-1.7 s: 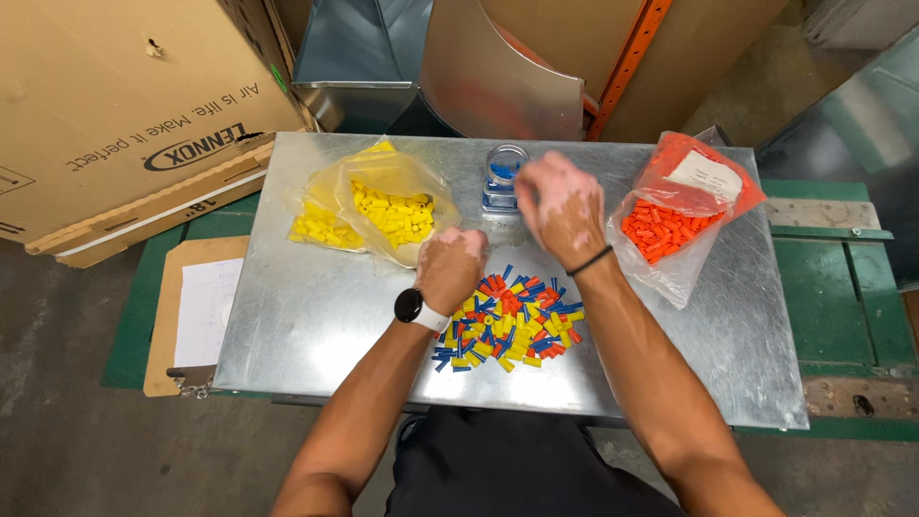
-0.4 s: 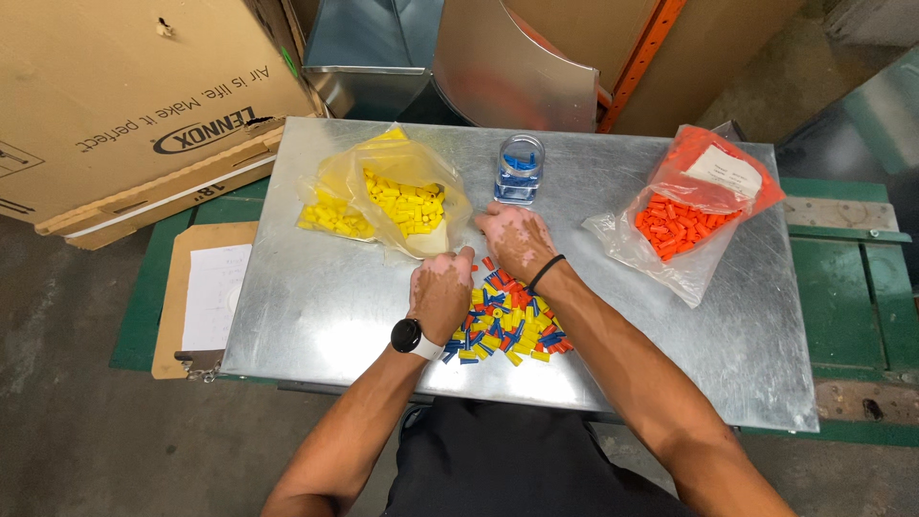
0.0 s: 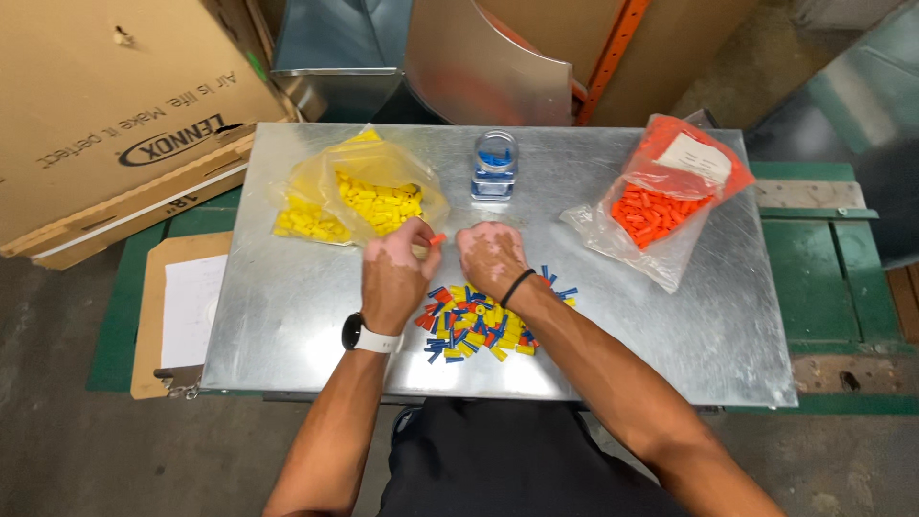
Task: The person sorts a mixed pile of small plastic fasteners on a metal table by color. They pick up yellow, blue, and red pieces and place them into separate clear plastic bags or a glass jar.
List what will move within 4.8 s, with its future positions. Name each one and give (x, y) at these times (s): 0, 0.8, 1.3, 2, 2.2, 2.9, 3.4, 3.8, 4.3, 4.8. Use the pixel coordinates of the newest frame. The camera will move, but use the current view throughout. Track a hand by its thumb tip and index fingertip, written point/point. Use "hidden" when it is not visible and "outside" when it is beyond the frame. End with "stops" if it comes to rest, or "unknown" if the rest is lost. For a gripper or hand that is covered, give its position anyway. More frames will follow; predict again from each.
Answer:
orange wire nuts: hidden hidden hidden (543, 277) (567, 270) hidden hidden hidden hidden hidden
blue wire nuts: hidden hidden hidden hidden hidden hidden (570, 267) (546, 267) stops
left hand: (440, 245)/(436, 241) (604, 216)/(601, 215) (532, 263)/(531, 260) (526, 269)/(525, 261) (541, 280)/(544, 271) (586, 271)/(599, 265) (588, 235)/(589, 236) (535, 273)/(537, 261) (538, 275)/(540, 264) (540, 275)/(540, 269)
right hand: (466, 250)/(470, 253) (622, 245)/(624, 246) (543, 292)/(544, 275) (545, 284)/(548, 277) (573, 275)/(575, 270) (723, 240)/(723, 240) (627, 289)/(628, 279) (588, 277)/(587, 273) (573, 278)/(572, 272) (577, 274)/(578, 267)

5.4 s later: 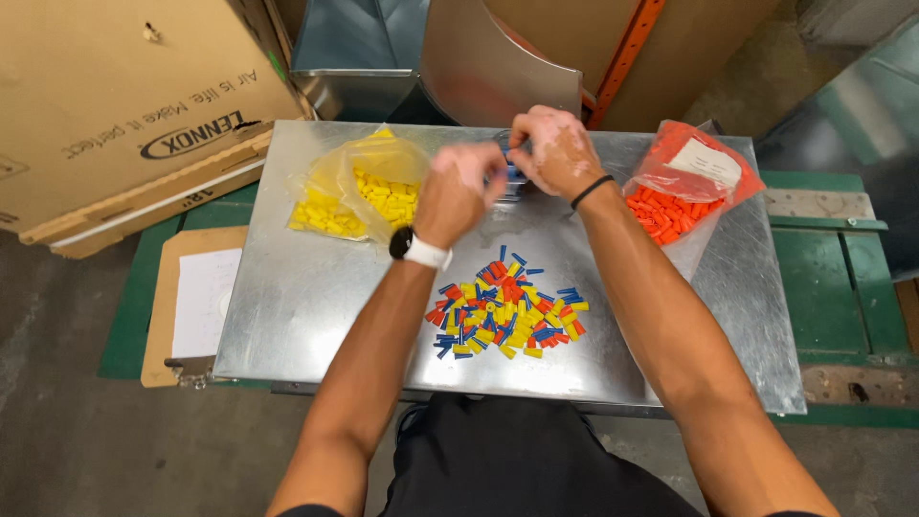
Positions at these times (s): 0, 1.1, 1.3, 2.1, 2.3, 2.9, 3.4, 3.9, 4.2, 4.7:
blue wire nut: (534, 271) (561, 275) (560, 277) (560, 255) (551, 196) (523, 207) hidden hidden hidden hidden
blue wire nuts: hidden hidden hidden hidden hidden (498, 262) (496, 247) (501, 172) (513, 141) hidden
left hand: (507, 184)/(508, 175) (484, 269)/(496, 257) (487, 271)/(497, 259) (495, 269)/(507, 252) (496, 269)/(504, 257) (492, 269)/(493, 259) (487, 247)/(491, 245) (509, 180)/(508, 171) (519, 144)/(515, 130) (494, 183)/(495, 182)
right hand: (512, 151)/(520, 145) (563, 283)/(562, 273) (562, 284)/(563, 275) (560, 260)/(565, 259) (541, 203)/(550, 199) (534, 206)/(542, 207) (534, 218)/(543, 217) (525, 229)/(519, 229) (517, 243)/(515, 243) (528, 148)/(523, 147)

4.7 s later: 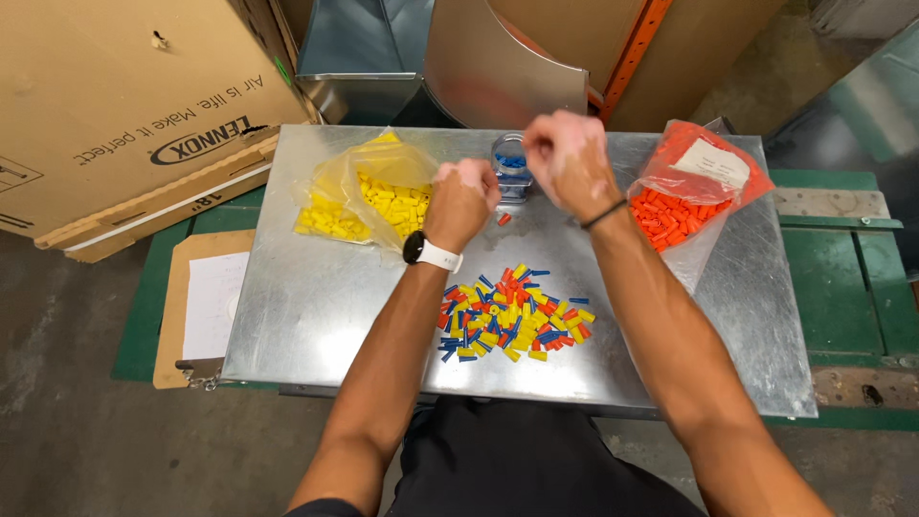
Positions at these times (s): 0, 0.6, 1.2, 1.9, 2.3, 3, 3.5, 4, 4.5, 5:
orange wire nut: (504, 218) hidden hidden (489, 257) (486, 252) (576, 249) hidden hidden hidden hidden
orange wire nuts: hidden hidden hidden hidden hidden hidden hidden (561, 320) (580, 286) hidden
left hand: (494, 192)/(496, 191) (503, 229)/(507, 231) (499, 269)/(507, 265) (496, 264)/(496, 262) (491, 260)/(495, 256) (587, 255)/(585, 249) (651, 227)/(645, 222) (507, 281)/(509, 285) (513, 284)/(517, 274) (676, 214)/(671, 214)
right hand: (527, 157)/(522, 156) (542, 264)/(543, 263) (511, 172)/(519, 169) (517, 276)/(513, 278) (510, 286)/(507, 276) (653, 242)/(655, 233) (642, 292)/(644, 293) (569, 311)/(570, 310) (588, 287)/(585, 284) (649, 276)/(649, 278)

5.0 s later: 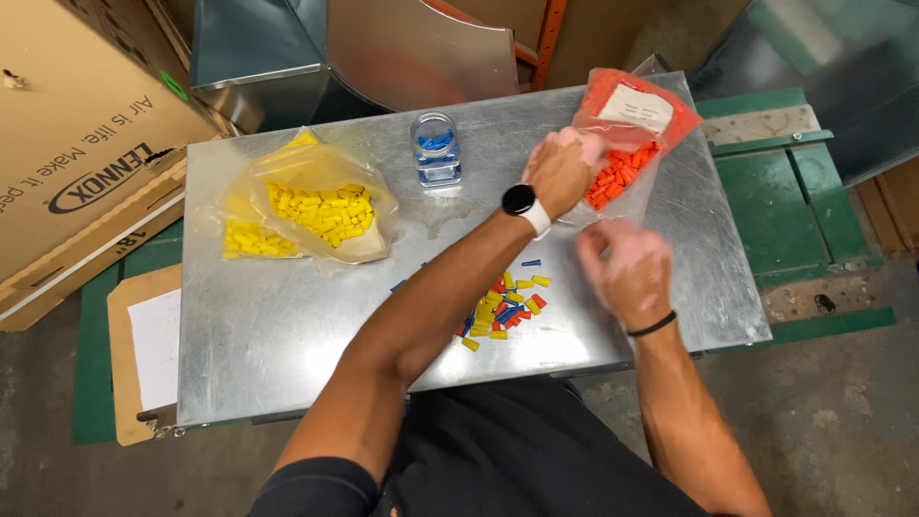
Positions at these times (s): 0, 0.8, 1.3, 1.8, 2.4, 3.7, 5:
yellow wire nuts: hidden (483, 262) (473, 253) (402, 231) hidden hidden hidden
left hand: (605, 165)/(602, 166) (446, 245)/(454, 237) (335, 205)/(309, 195) (296, 247)/(303, 237) (399, 282)/(399, 273) (398, 292)/(399, 288) (349, 288)/(355, 289)
right hand: (587, 234)/(588, 236) (482, 269)/(483, 257) (483, 264)/(488, 262) (400, 240)/(409, 232) (437, 285)/(447, 279) (421, 269)/(420, 266) (333, 224)/(338, 213)

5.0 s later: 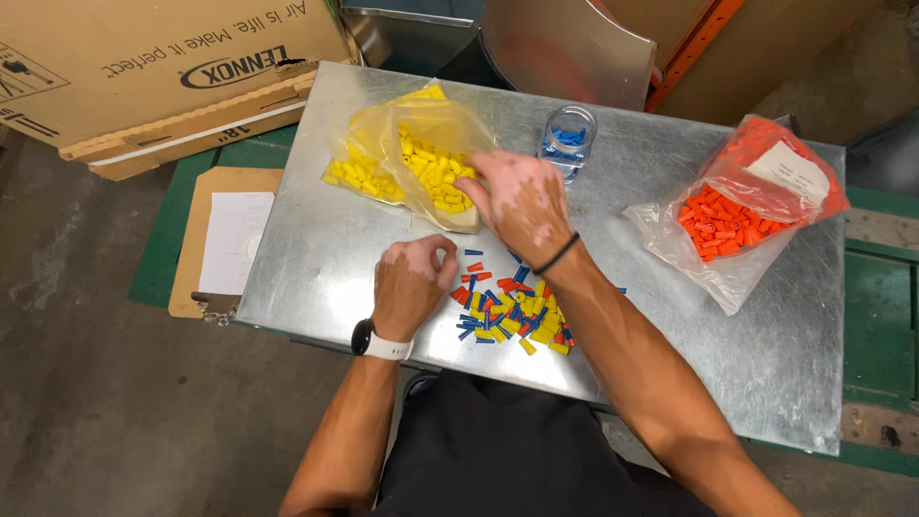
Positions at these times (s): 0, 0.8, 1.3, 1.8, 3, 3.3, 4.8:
orange wire nuts: hidden (474, 267) (472, 259) (556, 250) hidden hidden hidden
orange wire nuts: hidden hidden (481, 275) (631, 249) hidden hidden hidden
orange wire nuts: hidden hidden hidden (630, 312) (623, 328) (738, 250) hidden
left hand: (449, 253)/(453, 255) (461, 276)/(464, 269) (467, 269)/(467, 261) (555, 258)/(552, 246) (591, 286)/(590, 276) (593, 292)/(590, 281) (548, 254)/(546, 246)
right hand: (461, 186)/(468, 176) (503, 277)/(509, 270) (486, 274)/(491, 278) (624, 254)/(628, 249) (627, 338)/(627, 330) (732, 268)/(732, 256) (568, 255)/(570, 249)

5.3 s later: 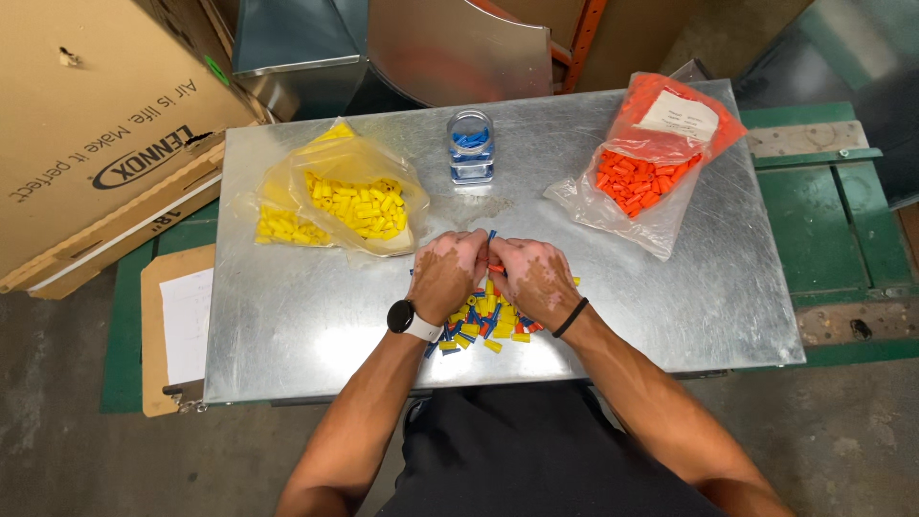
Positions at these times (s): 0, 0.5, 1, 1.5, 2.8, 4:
orange wire nuts: (497, 269) (538, 251) hidden hidden hidden hidden
orange wire nuts: (499, 234) (526, 212) hidden hidden hidden hidden
left hand: (484, 260)/(479, 259) (531, 223)/(525, 220) (610, 184)/(606, 185) (494, 286)/(490, 278) (661, 163)/(644, 157) (350, 202)/(340, 195)
right hand: (495, 273)/(497, 264) (535, 261)/(539, 252) (629, 205)/(637, 202) (533, 286)/(534, 281) (653, 189)/(663, 183) (444, 241)/(448, 236)

